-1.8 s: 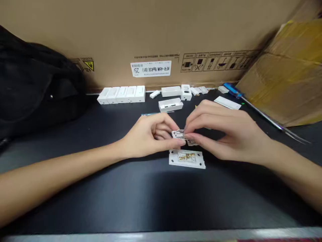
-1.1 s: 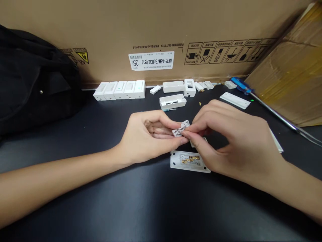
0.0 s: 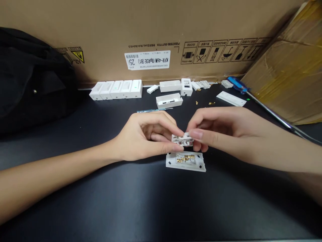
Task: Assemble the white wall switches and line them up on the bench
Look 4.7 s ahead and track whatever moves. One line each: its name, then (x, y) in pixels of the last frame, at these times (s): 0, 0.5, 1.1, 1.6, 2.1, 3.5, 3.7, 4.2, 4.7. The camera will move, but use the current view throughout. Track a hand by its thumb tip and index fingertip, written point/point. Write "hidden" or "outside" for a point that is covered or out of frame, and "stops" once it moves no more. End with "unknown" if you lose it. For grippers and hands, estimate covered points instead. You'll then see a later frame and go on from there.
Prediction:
white switch base plate with brass contacts: (186, 161) (186, 161) (186, 165) (185, 167) (184, 166) (188, 168) (186, 165) (185, 168) (184, 167)
small white perforated contact cover: (183, 139) (189, 142) (194, 152) (191, 159) (185, 163) (187, 164) (185, 162) (186, 165) (186, 164)
left hand: (183, 154)/(181, 140) (172, 149)/(173, 129) (172, 172)/(174, 154) (174, 172)/(181, 156) (174, 171)/(181, 167) (172, 172)/(174, 163) (170, 172)/(174, 164) (169, 175)/(176, 165) (170, 174)/(178, 162)
right hand: (186, 131)/(193, 144) (193, 142)/(199, 149) (201, 157)/(201, 157) (199, 167)/(195, 166) (197, 169)/(195, 175) (194, 166)/(195, 171) (192, 168)/(195, 173) (192, 171)/(189, 171) (201, 167)/(201, 175)

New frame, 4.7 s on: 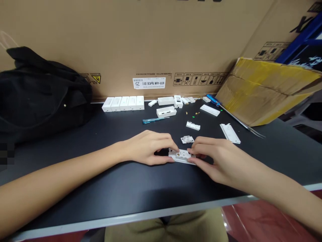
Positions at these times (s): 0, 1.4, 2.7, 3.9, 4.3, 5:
white switch base plate with brass contacts: (182, 157) (180, 154) (176, 158) (169, 158) (168, 158) (165, 152)
small white perforated contact cover: (183, 154) (181, 151) (175, 154) (170, 153) (170, 154) (166, 149)
left hand: (173, 161)/(177, 153) (179, 158)/(176, 152) (169, 152)/(171, 156) (173, 164)/(177, 151) (174, 163)/(177, 155) (170, 157)/(174, 150)
right hand: (192, 154)/(194, 161) (188, 155)/(185, 153) (184, 168)/(179, 157) (181, 161)/(184, 170) (182, 160)/(178, 169) (178, 156)/(182, 165)

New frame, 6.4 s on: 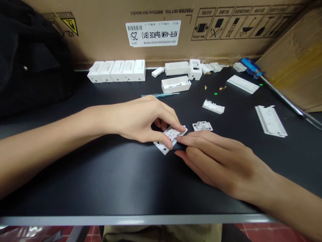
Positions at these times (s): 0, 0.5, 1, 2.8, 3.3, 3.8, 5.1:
white switch base plate with brass contacts: (170, 139) (169, 137) (169, 137) hidden (159, 132) hidden (181, 144)
small white perforated contact cover: (172, 135) (170, 133) (171, 132) hidden (161, 130) hidden (182, 142)
small white perforated contact cover: (202, 126) (202, 126) (202, 126) (202, 126) (202, 126) (202, 126) (204, 112)
left hand: (171, 145)/(186, 139) (171, 144)/(184, 136) (170, 144)/(185, 135) (163, 130)/(180, 136) unknown
right hand: (184, 154)/(188, 161) (183, 146)/(189, 161) (183, 151)/(182, 160) (177, 113)/(175, 107) (176, 126)/(161, 126) (209, 99)/(201, 99) (206, 117)/(211, 116)

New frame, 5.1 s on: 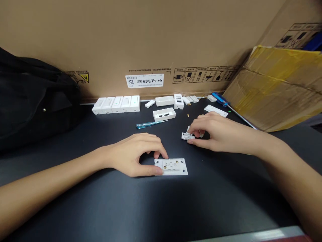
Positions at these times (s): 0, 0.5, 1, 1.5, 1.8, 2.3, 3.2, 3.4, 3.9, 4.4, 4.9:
small white perforated contact cover: (188, 136) (189, 134) (189, 134) (189, 134) (189, 134) (189, 134) (196, 144) stops
white rectangular switch housing: (164, 115) (164, 115) (164, 115) (164, 115) (160, 121) (157, 114) (164, 145) (160, 132) (176, 124) (175, 120) (171, 118)
white switch rocker button: (186, 101) (186, 101) (186, 101) (186, 101) (186, 101) (186, 101) (186, 101) (186, 101) (186, 101) (189, 102) (191, 109)
left hand: (164, 174)/(167, 162) (169, 179)/(171, 164) (165, 168)/(164, 161) (157, 126)/(157, 118) (154, 126)/(151, 125) (148, 118)/(146, 125) (160, 123)/(158, 140) (162, 121)/(154, 134) (181, 119)/(169, 122) (181, 118)/(168, 117) (178, 121)/(166, 119)
right hand: (189, 141)/(194, 140) (193, 125)/(195, 125) (201, 116)/(197, 114) (199, 117)/(193, 112) (204, 115)/(199, 113) (209, 110)/(203, 110) (192, 148)/(193, 140) (197, 122)/(197, 120) (202, 109)/(200, 107) (196, 106)/(191, 107) (201, 115)/(201, 116)

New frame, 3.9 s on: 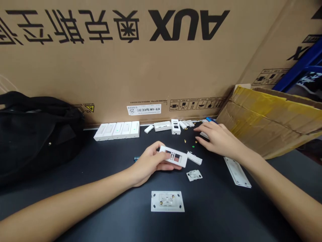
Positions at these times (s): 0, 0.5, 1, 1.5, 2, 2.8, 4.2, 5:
white rectangular switch housing: (173, 156) (172, 153) (168, 151) (169, 152) (169, 152) (169, 154) (168, 153) (166, 156)
white switch rocker button: (183, 125) (185, 128) (187, 135) (187, 135) (187, 136) (203, 129) (179, 148) (179, 144)
left hand: (176, 152)/(166, 153) (176, 153)/(165, 148) (174, 156)/(163, 151) (175, 154)/(166, 152) (171, 151)/(166, 152) (174, 163)/(166, 148) (171, 150)/(167, 143) (174, 153)/(165, 151)
right hand: (197, 136)/(195, 132) (191, 132)/(187, 132) (197, 142)/(197, 142) (200, 142)/(197, 141) (193, 140)/(190, 139) (200, 136)/(203, 130) (183, 151)/(181, 144) (183, 150)/(180, 144)

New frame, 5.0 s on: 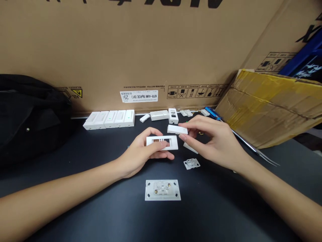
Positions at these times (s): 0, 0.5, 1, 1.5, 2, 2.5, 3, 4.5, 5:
white switch rocker button: (177, 130) (177, 131) (175, 140) (174, 138) (171, 142) (166, 143) (164, 145) (160, 144) (158, 144)
left hand: (171, 139)/(161, 138) (173, 146)/(160, 140) (169, 138)/(154, 141) (167, 140)/(167, 130) (165, 139)/(170, 125) (168, 141)/(167, 126) (170, 145)/(166, 129) (168, 140)/(168, 133) (167, 137)/(169, 137)
right hand: (182, 136)/(178, 130) (181, 136)/(178, 131) (176, 149)/(167, 139) (175, 150)/(170, 130) (171, 151)/(169, 134) (167, 153)/(167, 136) (167, 153)/(163, 140) (196, 123)/(192, 123) (197, 131)/(194, 130)

